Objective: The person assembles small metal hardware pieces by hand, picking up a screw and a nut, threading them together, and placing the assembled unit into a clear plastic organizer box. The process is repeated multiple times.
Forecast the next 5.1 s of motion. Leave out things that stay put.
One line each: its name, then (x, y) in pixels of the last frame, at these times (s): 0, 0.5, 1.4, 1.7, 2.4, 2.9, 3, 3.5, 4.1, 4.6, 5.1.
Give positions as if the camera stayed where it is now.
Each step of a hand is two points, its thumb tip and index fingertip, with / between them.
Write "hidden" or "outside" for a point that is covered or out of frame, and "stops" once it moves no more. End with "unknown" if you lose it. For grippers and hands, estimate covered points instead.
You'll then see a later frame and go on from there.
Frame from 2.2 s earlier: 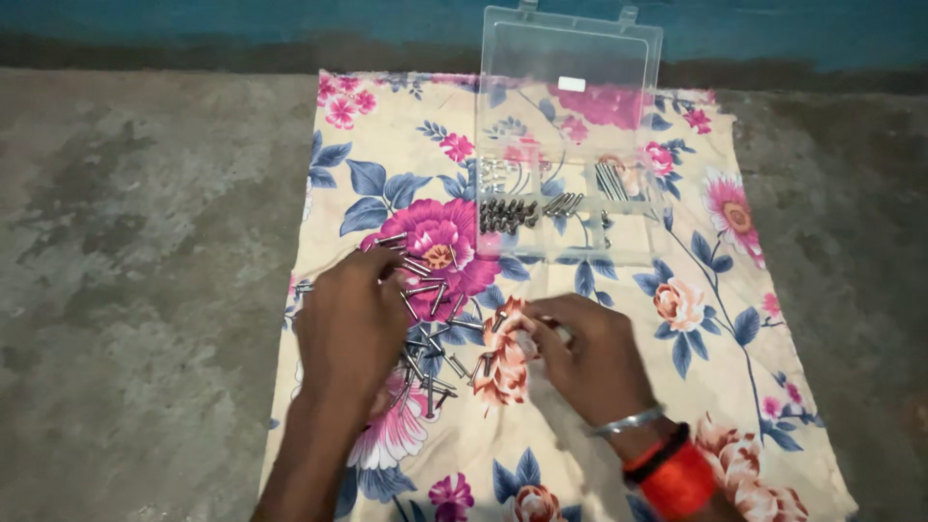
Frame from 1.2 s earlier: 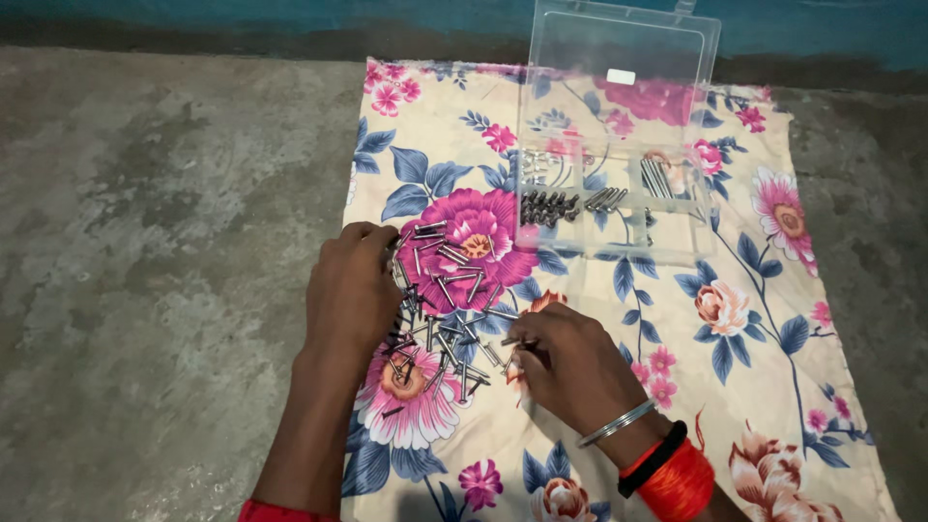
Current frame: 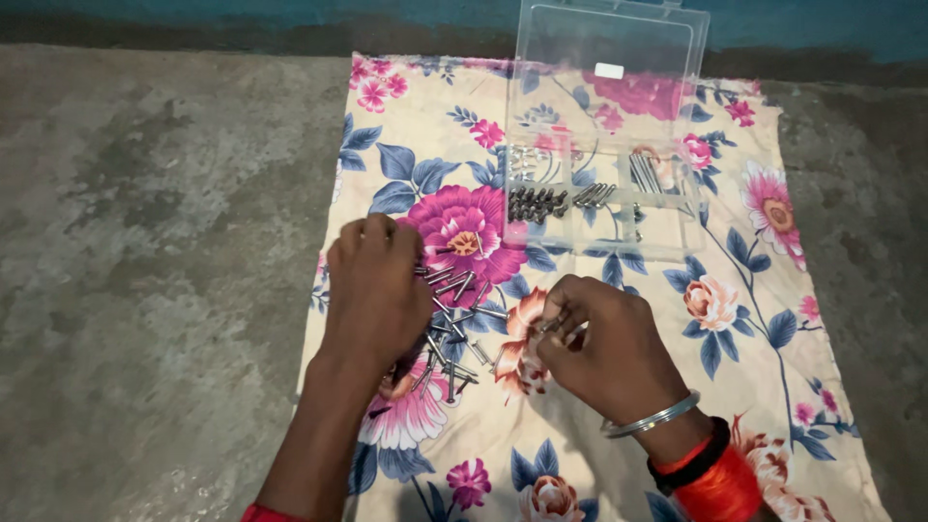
short dark metal screw: (548, 328) (552, 332) (526, 351) (525, 352) (498, 349) stops
pile of loose metal screws: (431, 304) (414, 296) (412, 309) stops
left hand: (412, 279)/(419, 240) (476, 314)/(473, 244) (342, 278)/(346, 271) (375, 262)/(376, 249) (377, 278)/(388, 260) (381, 265)/(393, 253) (392, 292)/(396, 284) (401, 300)/(390, 267) (392, 260)/(398, 245) (422, 260)/(416, 240) (450, 332)/(461, 312)
right hand: (544, 339)/(553, 322) (549, 345)/(556, 327) (525, 362)/(531, 350) (525, 361)/(530, 349) (528, 343)/(529, 322) (532, 343)/(531, 324) (531, 344)/(532, 324) (527, 348)/(522, 333) (534, 347)/(532, 333) (512, 364)/(508, 339) (519, 364)/(503, 344)

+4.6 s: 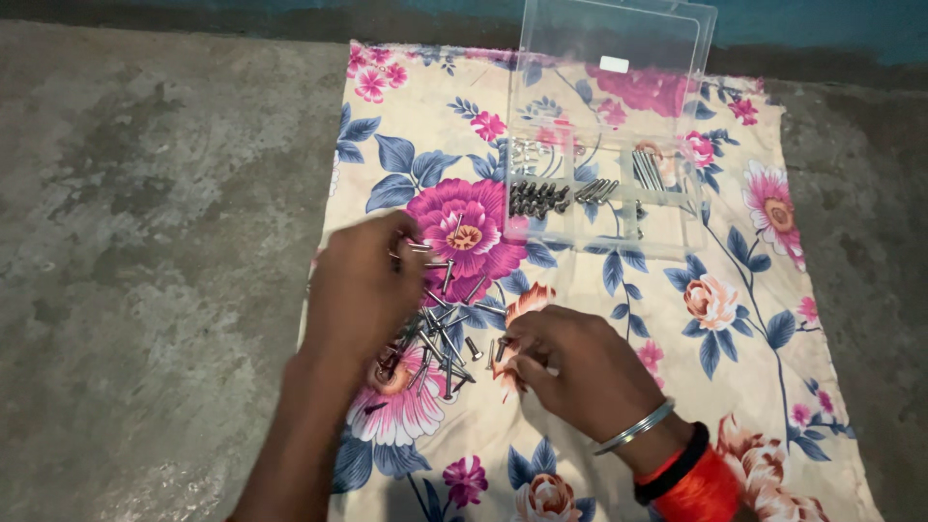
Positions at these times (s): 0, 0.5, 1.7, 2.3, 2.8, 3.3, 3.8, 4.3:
short dark metal screw: (500, 349) (500, 352) (555, 299) (563, 290) stops
left hand: (427, 256)/(421, 235) (453, 329)/(464, 309) (541, 303)/(556, 294) (545, 307)/(555, 293) (546, 297)/(558, 299) (547, 298)/(561, 279) (554, 308)/(564, 282) (547, 299)/(560, 283)
right hand: (516, 363)/(511, 338) (522, 363)/(506, 342) (556, 312)/(562, 298) (574, 300)/(567, 279) (566, 299)/(566, 284) (577, 301)/(572, 277) (570, 300)/(554, 292) (578, 303)/(575, 275)

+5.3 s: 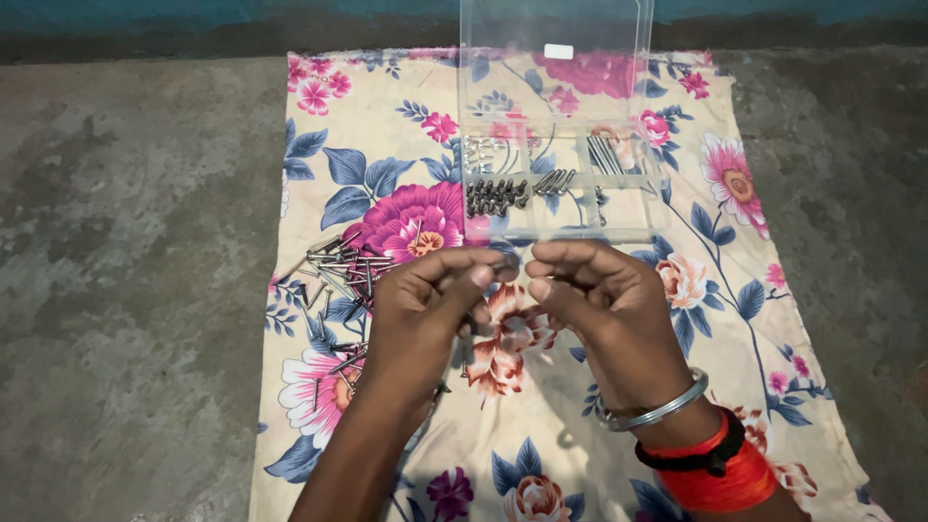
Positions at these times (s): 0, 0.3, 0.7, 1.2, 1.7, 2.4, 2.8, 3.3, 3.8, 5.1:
short dark metal screw: (503, 267) (500, 269) (505, 278) (515, 277) (511, 288) (611, 229) (573, 245) (506, 279) (515, 286) (512, 203)
left hand: (488, 272)/(501, 260) (481, 263)/(501, 268) (486, 264)/(498, 281) (502, 285)/(506, 285) (508, 307)/(501, 300) (492, 279)/(487, 269) (508, 291)/(502, 259) (501, 295)/(507, 267) (504, 293)/(505, 306) (476, 282)/(446, 276)
right hand: (541, 290)/(537, 254) (534, 295)/(533, 260) (523, 298)/(519, 276) (530, 287)/(527, 273) (520, 299)/(512, 282) (620, 236)/(598, 245) (592, 243)/(564, 273) (531, 272)/(507, 294) (516, 294)/(509, 279) (527, 206)/(520, 198)

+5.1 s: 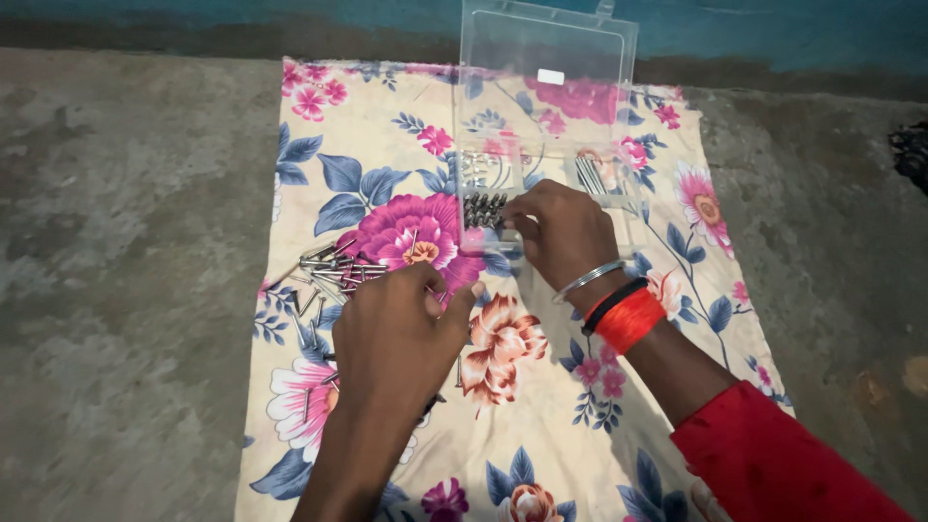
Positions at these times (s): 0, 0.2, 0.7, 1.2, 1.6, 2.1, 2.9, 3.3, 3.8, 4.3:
left hand: (472, 296)/(440, 289) (474, 296)/(439, 286) (478, 298)/(442, 298) (423, 277)/(418, 277) (335, 243)/(333, 233) (390, 295)/(388, 295) (409, 348)/(412, 338) (406, 353)/(399, 343) (501, 328)/(496, 319) (519, 331)/(512, 319)
right hand: (516, 224)/(510, 216) (518, 221)/(511, 213) (515, 222)/(509, 213) (584, 266)/(591, 251) (582, 339)/(581, 319) (577, 326)/(579, 305) (542, 338)/(540, 327) (539, 339)/(536, 329) (516, 329)/(507, 299) (527, 318)/(515, 306)

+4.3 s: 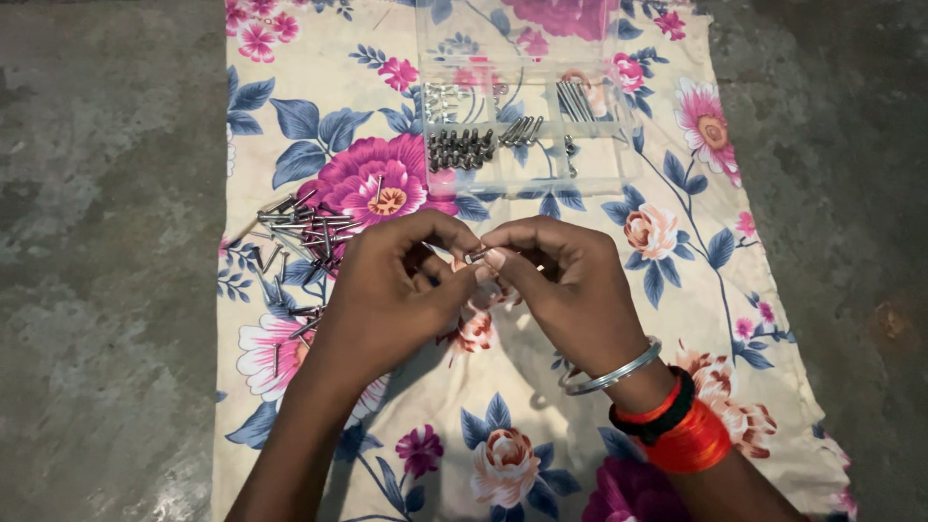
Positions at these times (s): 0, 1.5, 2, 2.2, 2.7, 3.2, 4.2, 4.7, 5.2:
left hand: (483, 272)/(476, 259) (472, 264)/(482, 235) (479, 257)/(485, 239) (472, 257)/(482, 235) (486, 272)/(478, 230) (473, 260)/(487, 217) (471, 259)/(483, 236) (474, 262)/(474, 238) (474, 263)/(471, 231)
right hand: (493, 257)/(481, 245) (509, 242)/(492, 240) (505, 250)/(488, 253) (509, 246)/(496, 245) (507, 255)/(497, 246) (512, 256)/(502, 251) (511, 240)/(499, 228) (492, 276)/(482, 238) (500, 280)/(473, 244)

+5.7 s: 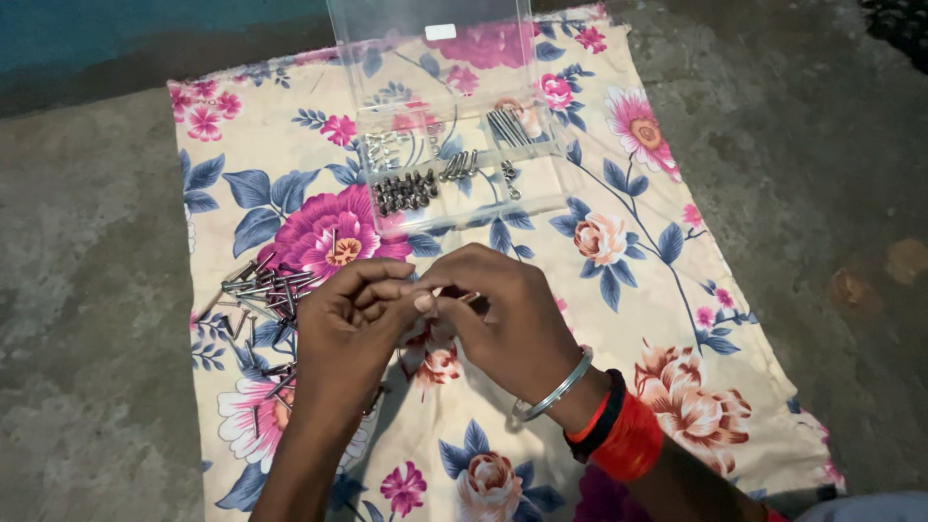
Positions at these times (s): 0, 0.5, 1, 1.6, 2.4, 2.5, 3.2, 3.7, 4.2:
left hand: (422, 300)/(411, 272) (412, 294)/(414, 277) (427, 304)/(429, 276) (410, 290)/(411, 279) (419, 298)/(424, 286) (418, 301)/(424, 286) (422, 307)/(429, 300) (433, 308)/(438, 304) (419, 300)/(430, 296)
right hand: (433, 303)/(419, 284) (436, 293)/(430, 276) (450, 291)/(444, 282) (449, 284)/(436, 284) (443, 289)/(434, 273) (444, 290)/(435, 275) (450, 282)/(441, 264) (447, 292)/(443, 272) (443, 300)/(437, 282)

